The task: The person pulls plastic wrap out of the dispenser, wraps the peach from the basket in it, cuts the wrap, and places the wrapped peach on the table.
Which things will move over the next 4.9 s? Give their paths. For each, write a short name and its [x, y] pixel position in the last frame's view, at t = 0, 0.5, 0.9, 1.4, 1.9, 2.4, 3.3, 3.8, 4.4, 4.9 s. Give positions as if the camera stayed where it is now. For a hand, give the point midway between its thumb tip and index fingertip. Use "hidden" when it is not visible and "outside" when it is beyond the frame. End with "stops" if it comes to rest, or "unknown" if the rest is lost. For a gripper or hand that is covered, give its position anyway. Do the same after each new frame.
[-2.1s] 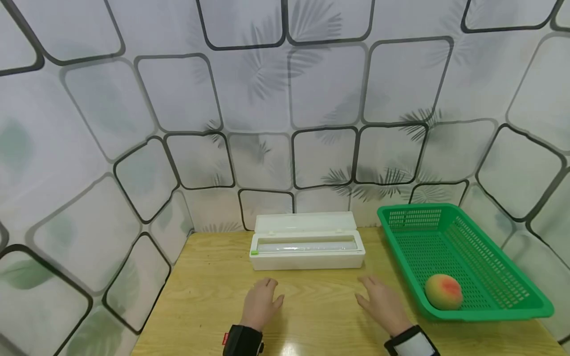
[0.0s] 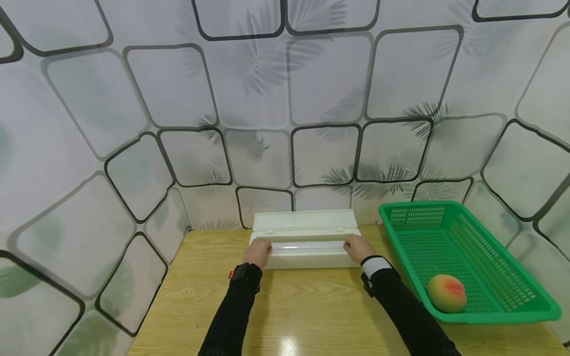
clear plastic wrap: [308, 247] [308, 245] [307, 242] [307, 239] [307, 237] [306, 233] [306, 231] [306, 228] [306, 223] [306, 219]
left hand: [271, 250] [268, 247] [263, 242] [262, 239] [263, 233] [263, 229] [261, 224] [259, 215] [259, 203] [256, 195]
right hand: [343, 247] [346, 244] [348, 239] [349, 236] [351, 229] [346, 229] [354, 221] [356, 212] [358, 201] [359, 193]

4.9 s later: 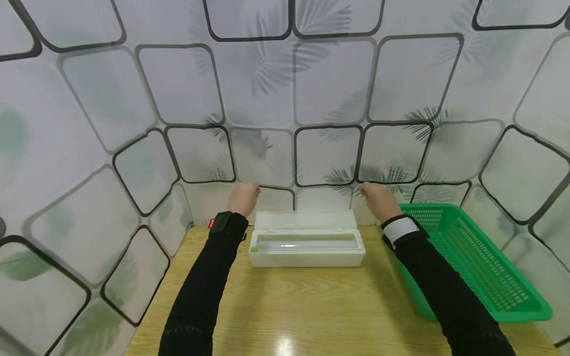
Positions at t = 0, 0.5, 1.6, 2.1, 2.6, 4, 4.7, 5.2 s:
clear plastic wrap: [308, 217] [309, 213] [309, 205] [309, 204] [310, 208] [313, 274] [313, 296] [312, 310]
left hand: [259, 192] [259, 185] [253, 168] [249, 164] unknown
right hand: [360, 193] [363, 185] [369, 167] [373, 161] [380, 170] [395, 282] [378, 329] outside

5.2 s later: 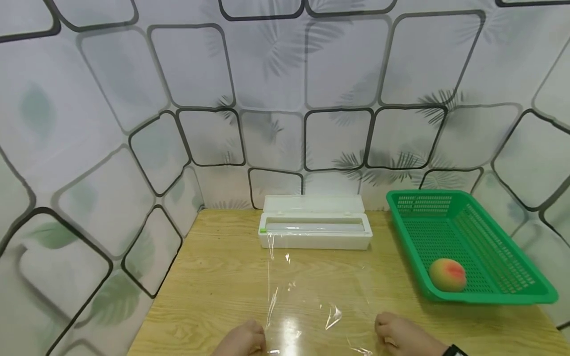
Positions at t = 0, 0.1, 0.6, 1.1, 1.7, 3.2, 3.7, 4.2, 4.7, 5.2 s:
left hand: [264, 352] [263, 355] outside outside [263, 352] [280, 312] [280, 314] [280, 315] stops
right hand: [381, 343] [383, 349] outside outside [376, 350] [422, 260] [444, 260] [443, 270] [443, 269] [445, 276]

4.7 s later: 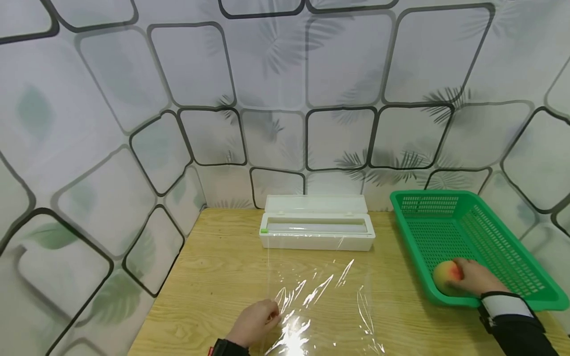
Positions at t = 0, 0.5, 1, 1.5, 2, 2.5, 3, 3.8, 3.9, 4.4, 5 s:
peach: [450, 278] [447, 277] [446, 278] [446, 278] [447, 270] [447, 248] [380, 263] [323, 311] [323, 313] [322, 317] [323, 318]
left hand: [279, 318] [279, 320] [276, 320] [276, 321] [277, 324] [277, 325] [281, 329] [281, 333] [281, 333] [285, 335] [285, 349]
right hand: [447, 272] [449, 279] [444, 275] [449, 274] [450, 268] [446, 250] [382, 263] [323, 308] stops

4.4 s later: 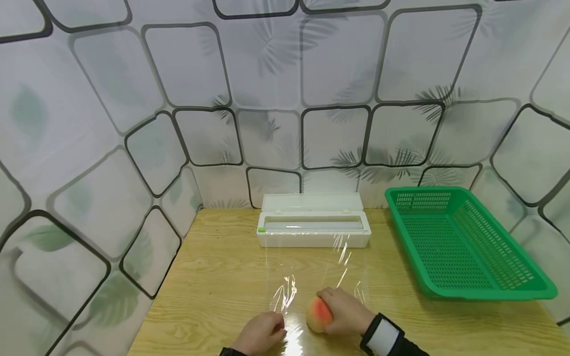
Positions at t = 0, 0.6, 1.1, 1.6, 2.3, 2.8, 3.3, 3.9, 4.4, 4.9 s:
left hand: [284, 332] [285, 346] [278, 351] [280, 355] [276, 342] [275, 321] [300, 314] [320, 314] stops
right hand: [321, 310] [321, 308] [344, 319] outside [372, 346] [375, 330] [371, 325] [373, 324] [359, 315] [327, 316]

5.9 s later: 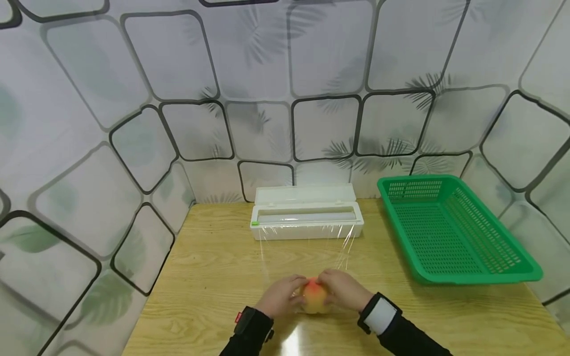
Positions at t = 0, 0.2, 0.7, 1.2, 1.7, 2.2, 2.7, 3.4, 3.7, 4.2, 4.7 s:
clear plastic wrap: [306, 265] [307, 264] [306, 264] [306, 263] [306, 260] [306, 258] [306, 258] [306, 257] [306, 257] [307, 251] [305, 246]
peach: [314, 296] [314, 294] [315, 290] [318, 287] [318, 283] [319, 280] [316, 279] [312, 275] [317, 275] [317, 271] [320, 265]
left hand: [308, 290] [303, 285] [284, 277] [320, 304] [319, 292] [319, 284] [317, 282] [291, 273] [317, 277] [316, 270] [317, 265]
right hand: [320, 293] [320, 290] [320, 285] [320, 283] [317, 273] [323, 272] [317, 281] [321, 277] [320, 275] [317, 270] [318, 266]

